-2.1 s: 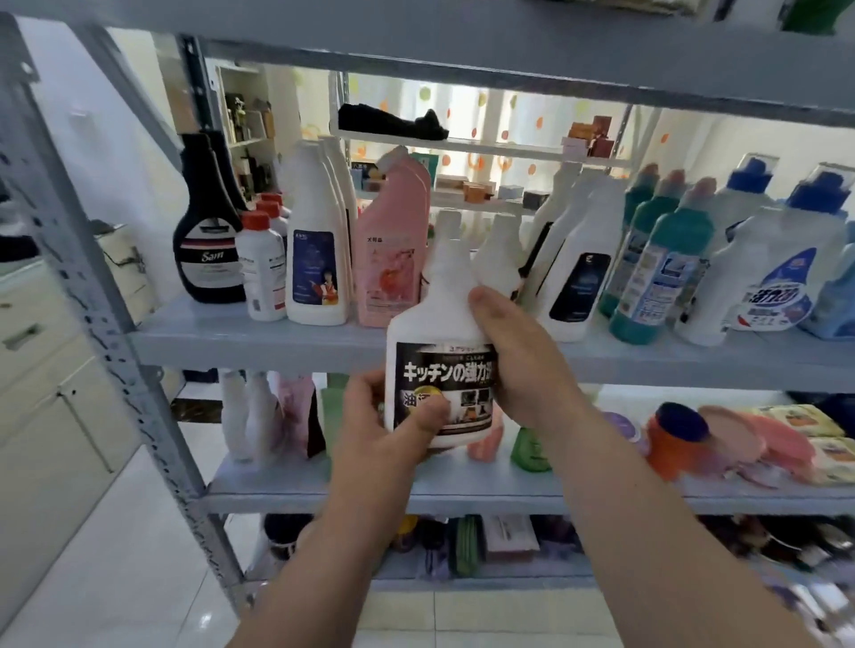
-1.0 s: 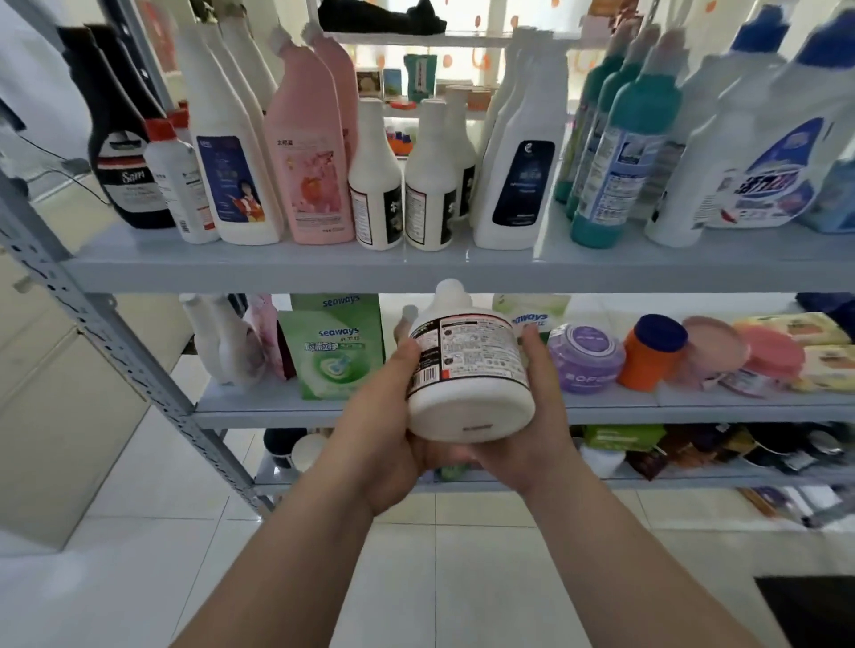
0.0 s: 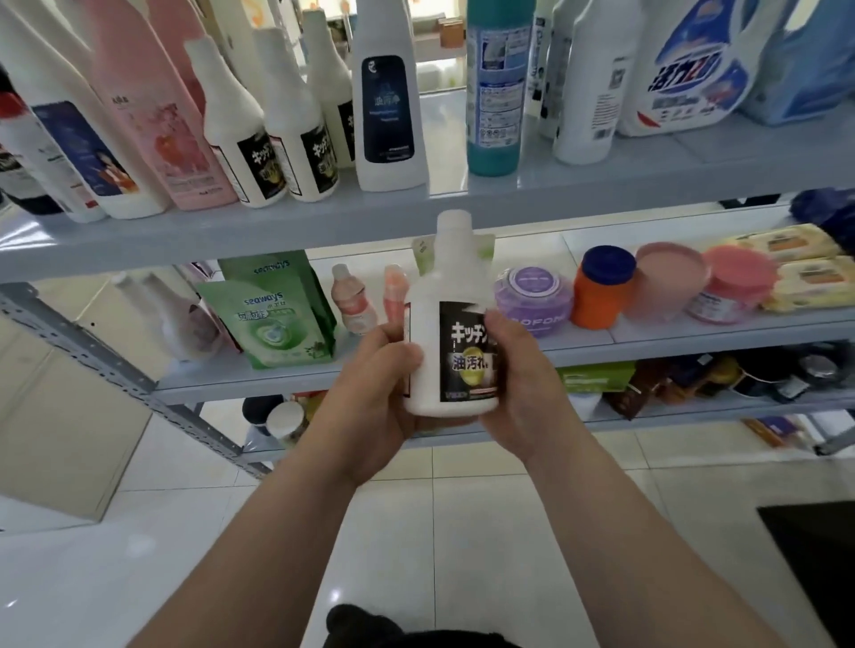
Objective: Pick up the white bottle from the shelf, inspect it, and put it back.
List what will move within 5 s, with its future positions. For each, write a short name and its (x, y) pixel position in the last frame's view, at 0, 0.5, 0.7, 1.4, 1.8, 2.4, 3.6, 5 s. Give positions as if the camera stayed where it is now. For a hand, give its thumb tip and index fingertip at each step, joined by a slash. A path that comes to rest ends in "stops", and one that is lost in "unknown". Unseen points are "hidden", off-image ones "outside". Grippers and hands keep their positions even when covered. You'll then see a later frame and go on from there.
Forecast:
squat white bottle with black Japanese label: (452, 331) (433, 337) (438, 344) (424, 285) (310, 224) (230, 150) (252, 178) (302, 150)
squat white bottle with black Japanese label: (240, 134) (240, 134) (240, 134) (240, 134) (240, 134) (240, 134) (240, 134) (264, 162)
squat white bottle with black Japanese label: (297, 127) (297, 127) (297, 127) (297, 127) (297, 127) (297, 127) (292, 121) (318, 61)
squat white bottle with black Japanese label: (333, 96) (333, 96) (333, 96) (333, 96) (333, 96) (323, 77) hidden (290, 35)
left hand: (422, 357)/(434, 323) (428, 327)/(481, 351) (440, 333)/(493, 355) (366, 315)/(378, 280) (281, 243)/(250, 212) (190, 162)/(172, 131) (217, 191)/(214, 153) (209, 49)/(205, 45)
right hand: (468, 308)/(445, 305) (494, 316)/(468, 288) (495, 315)/(472, 290) (441, 274)/(419, 272) (311, 217)/(318, 168) outside (274, 80)/(261, 76) (245, 74)/(272, 36)

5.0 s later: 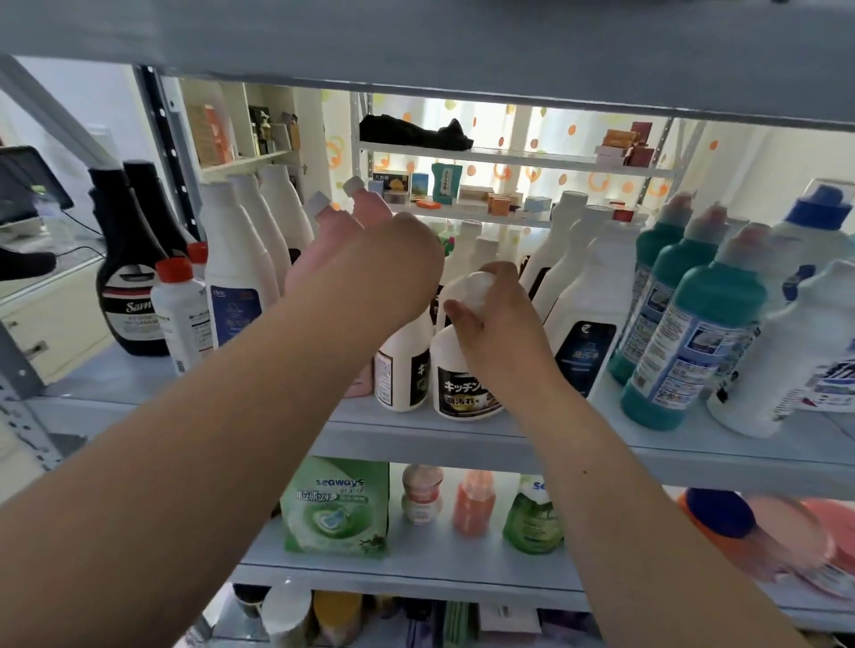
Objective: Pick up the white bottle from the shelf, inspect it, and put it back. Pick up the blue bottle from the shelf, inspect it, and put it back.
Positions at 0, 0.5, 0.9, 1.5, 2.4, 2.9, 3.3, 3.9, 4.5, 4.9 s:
squat white bottle with black Japanese label: (403, 354) (417, 336) (409, 334) (407, 307) stops
tall white bottle with dark blue label: (585, 334) (585, 334) (585, 334) (585, 334) (581, 336) (637, 400) (601, 578) outside outside outside
left hand: (408, 266)/(398, 257) (430, 259)/(455, 251) (429, 263)/(469, 225) (440, 470)/(453, 419) (514, 482)/(507, 439) (540, 474)/(550, 476) (538, 563)/(614, 633) outside outside outside
right hand: (447, 302)/(476, 270) (456, 316)/(486, 254) (423, 326)/(470, 259) (484, 457)/(484, 395) (549, 374)/(591, 335) (602, 429)/(622, 377) (626, 605)/(547, 522) outside/(583, 620) outside/(572, 635) outside/(554, 635)

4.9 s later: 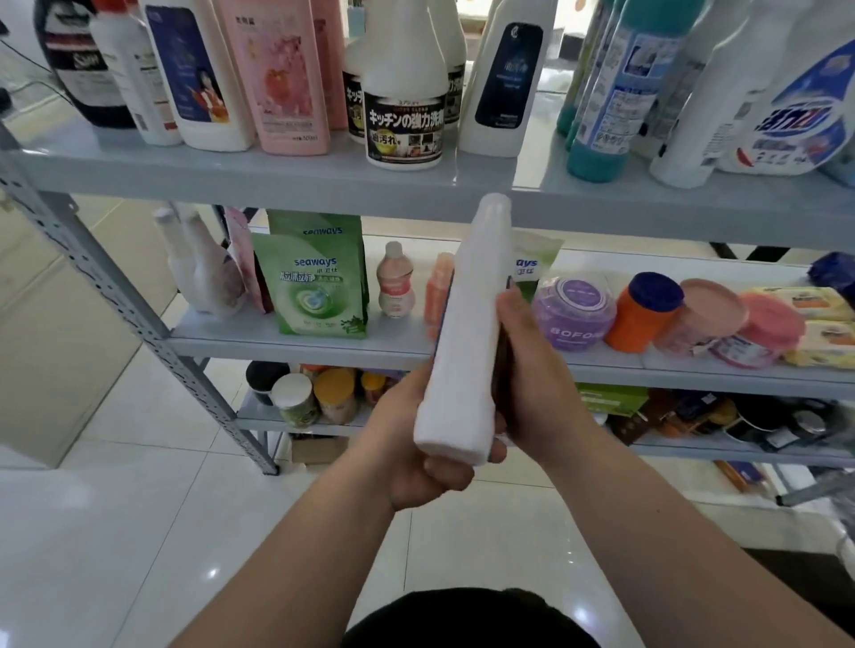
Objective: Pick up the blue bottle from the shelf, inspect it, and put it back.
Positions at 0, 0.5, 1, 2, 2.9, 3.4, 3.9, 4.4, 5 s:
tall white bottle with dark blue label: (468, 334) (493, 283) (500, 232) (590, 103) (600, 65) (618, 66) (609, 67) stops
tall white bottle with dark blue label: (508, 64) (508, 64) (508, 64) (508, 64) (519, 61) (520, 68) (523, 51) (483, 180) (450, 320)
left hand: (453, 358)/(484, 390) (458, 301)/(488, 313) (486, 326)/(509, 264) (494, 173)/(519, 140) (530, 111)/(494, 51) (512, 130)/(486, 83) (516, 124)/(493, 67) (457, 221)/(474, 202) (393, 345)/(419, 352)
right hand: (494, 294)/(462, 288) (502, 284)/(499, 258) (516, 237)/(459, 252) (545, 134)/(594, 89) (557, 108)/(620, 55) (571, 139)/(672, 40) (588, 143)/(675, 56) (532, 173)/(474, 198) (412, 359)/(441, 293)

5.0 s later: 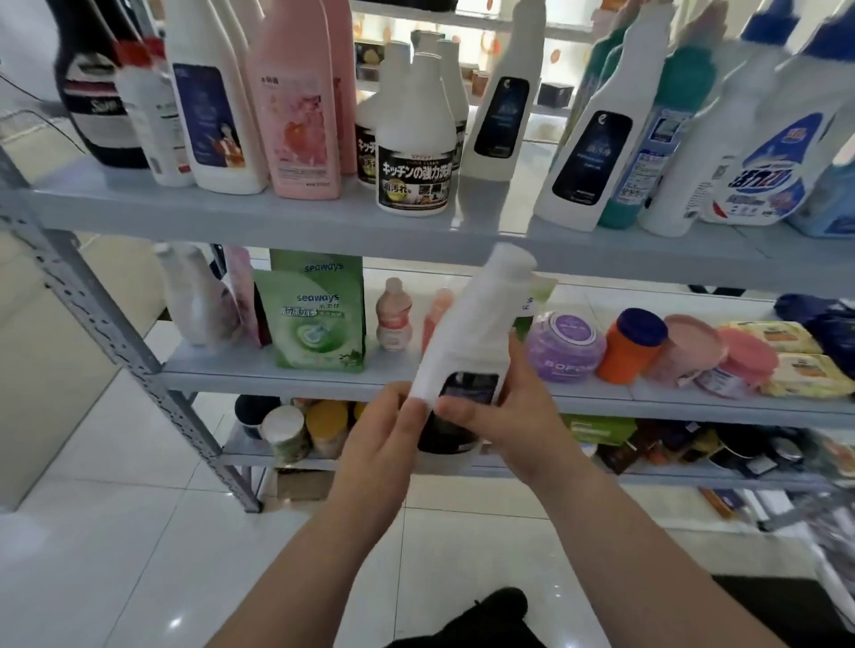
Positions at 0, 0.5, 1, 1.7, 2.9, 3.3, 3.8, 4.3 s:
tall white bottle with dark blue label: (468, 363) (468, 382) (401, 376) (446, 332) (479, 237) (500, 121) (482, 105) (473, 107)
left hand: (417, 390)/(437, 395) (428, 371)/(464, 384) (431, 394)/(469, 415) (421, 406)/(428, 355) (473, 307)/(453, 250) (500, 208)/(462, 173) (470, 232)/(492, 166) (477, 240)/(484, 161)
right hand: (436, 404)/(459, 337) (442, 379)/(457, 342) (443, 378)/(436, 307) (467, 329)/(419, 347) (502, 188)/(486, 190) (492, 55)/(509, 22) (481, 62)/(491, 11) (535, 20)/outside

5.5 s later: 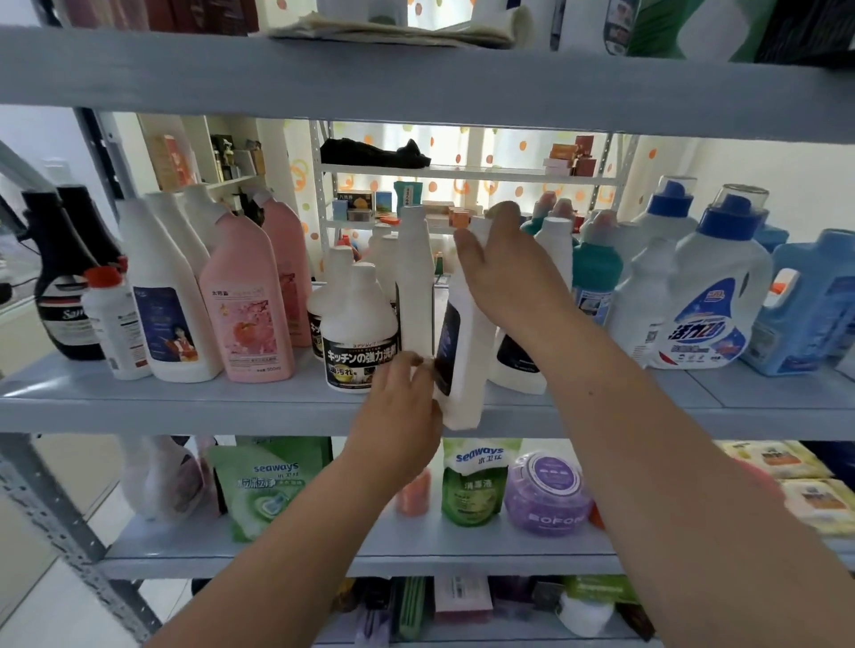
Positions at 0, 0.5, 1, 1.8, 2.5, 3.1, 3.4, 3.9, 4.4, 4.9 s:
tall white bottle with dark blue label: (464, 331) (426, 480) (373, 588) outside (387, 621) (332, 588) (353, 575) (327, 589) (374, 553) (459, 367)
left hand: (433, 399)/(428, 356) (420, 566)/(389, 539) outside/(384, 622) (405, 647)/(452, 641) (389, 622)/outside (285, 605)/(325, 607) outside/(332, 634) outside/(311, 621) (361, 582)/(364, 555) (431, 397)/(457, 374)
right hand: (461, 225)/(484, 216) (450, 360)/(411, 387) (324, 614)/(353, 535) (463, 581)/(414, 585) (347, 638)/(372, 541) (337, 555)/(342, 530) (396, 521)/(343, 563) (349, 568)/(345, 528) (370, 537)/(388, 481) (465, 292)/(478, 265)

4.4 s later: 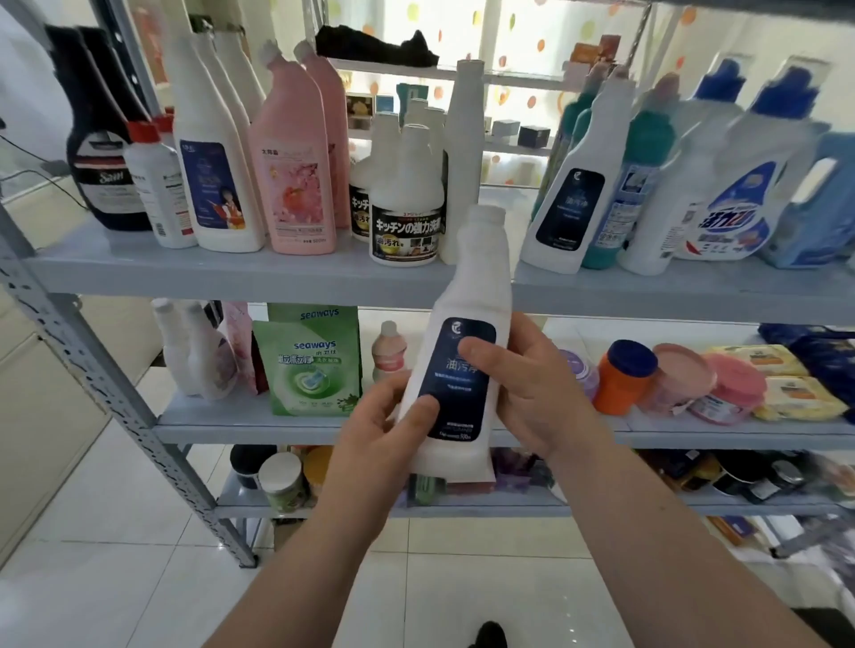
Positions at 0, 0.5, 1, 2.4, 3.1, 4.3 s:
tall white bottle with dark blue label: (577, 190) (577, 190) (577, 190) (577, 190) (560, 185) (517, 182)
tall white bottle with dark blue label: (462, 154) (462, 154) (462, 154) (474, 174) (497, 166) (489, 160)
tall white bottle with dark blue label: (462, 354) (561, 167) (537, 126) (546, 65) stops
left hand: (436, 394)/(437, 375) (491, 251)/(517, 229) (469, 92)/(455, 11) (507, 117)/(495, 70) (516, 132)/(533, 65) (500, 361)/(509, 309)
right hand: (450, 352)/(458, 315) (542, 133)/(553, 109) (503, 102)/(541, 59) (582, 89)/(566, 47) (565, 115)/(569, 69) (591, 265)/(599, 231)

